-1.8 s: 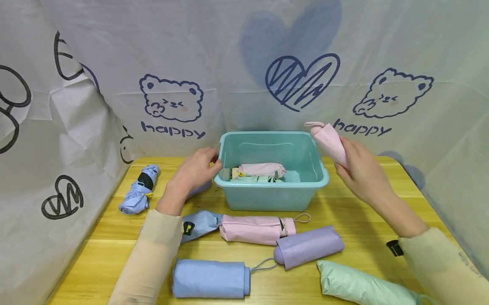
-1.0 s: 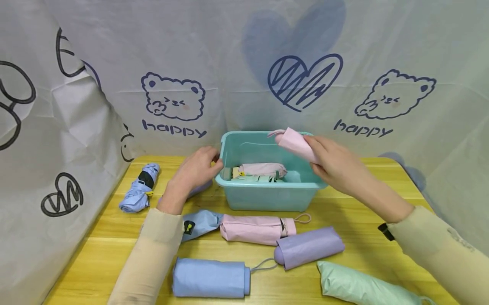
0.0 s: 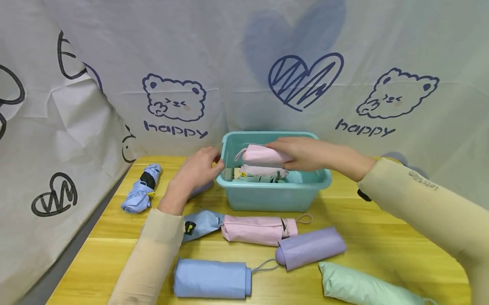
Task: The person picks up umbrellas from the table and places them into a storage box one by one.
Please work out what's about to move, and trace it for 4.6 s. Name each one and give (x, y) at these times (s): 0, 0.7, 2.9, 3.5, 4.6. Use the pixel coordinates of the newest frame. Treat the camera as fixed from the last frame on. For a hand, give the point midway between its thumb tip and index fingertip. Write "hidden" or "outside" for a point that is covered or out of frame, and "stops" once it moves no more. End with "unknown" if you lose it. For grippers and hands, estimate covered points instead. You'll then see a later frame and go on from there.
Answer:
small light pink folded umbrella: (267, 156) (256, 168) hidden hidden hidden
right hand: (271, 157) (258, 167) (252, 186) (250, 175) (274, 173)

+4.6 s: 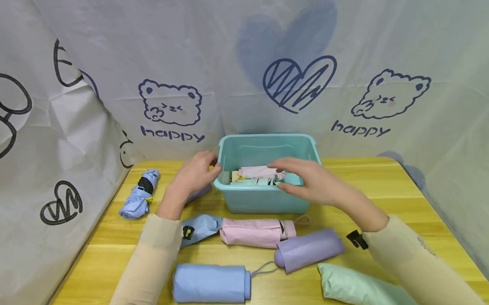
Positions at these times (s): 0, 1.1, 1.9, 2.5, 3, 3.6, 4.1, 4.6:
purple folded umbrella: (309, 250) (309, 250) (306, 252) (307, 253) (307, 253) (306, 245) (299, 236) (290, 225)
right hand: (270, 175) (290, 231) (300, 245) (300, 244) (300, 244) (298, 238) (291, 230) (284, 221)

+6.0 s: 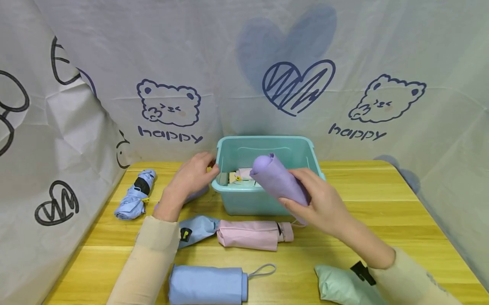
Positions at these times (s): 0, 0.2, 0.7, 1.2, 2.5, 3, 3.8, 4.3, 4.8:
purple folded umbrella: (281, 182) (283, 179) (287, 160) (288, 153) (285, 162) (282, 167) (282, 173) stops
right hand: (280, 186) (282, 179) (284, 158) (285, 149) (283, 156) (282, 164) (283, 182) (280, 174) (281, 179)

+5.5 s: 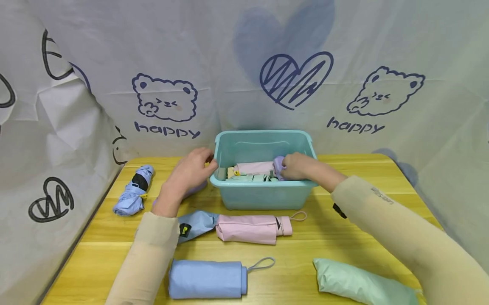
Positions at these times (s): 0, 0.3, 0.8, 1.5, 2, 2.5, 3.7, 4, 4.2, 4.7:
mint green folded umbrella: (363, 284) (363, 284) (363, 284) (363, 284) (363, 284) (363, 284) (355, 282) (353, 277) (349, 271) (338, 255)
right hand: (279, 171) (276, 162) (278, 161) (295, 177) (307, 205) (315, 240) (327, 272) (327, 267) (323, 261) (312, 244)

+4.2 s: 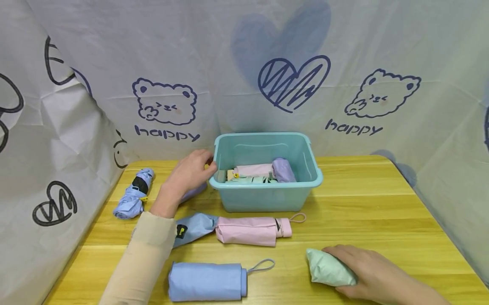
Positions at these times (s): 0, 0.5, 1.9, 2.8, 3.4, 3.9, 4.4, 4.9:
mint green folded umbrella: (348, 272) (336, 256) (307, 207) (294, 177) (274, 169) (265, 167) (259, 167) (257, 171)
right hand: (322, 262) (312, 246) (291, 198) (278, 173) (262, 167) (253, 166) (246, 166) (241, 168)

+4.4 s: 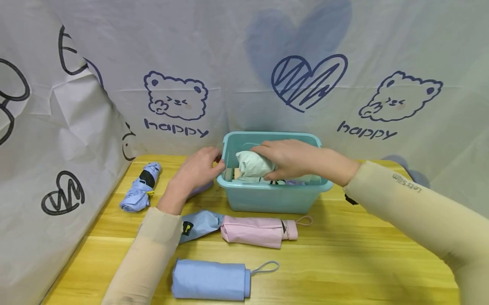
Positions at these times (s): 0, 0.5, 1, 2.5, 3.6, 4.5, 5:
mint green folded umbrella: (269, 167) (266, 170) (264, 173) (263, 179) stops
right hand: (255, 165) (249, 167) (245, 173) (243, 177) (245, 172) (257, 173) (261, 192)

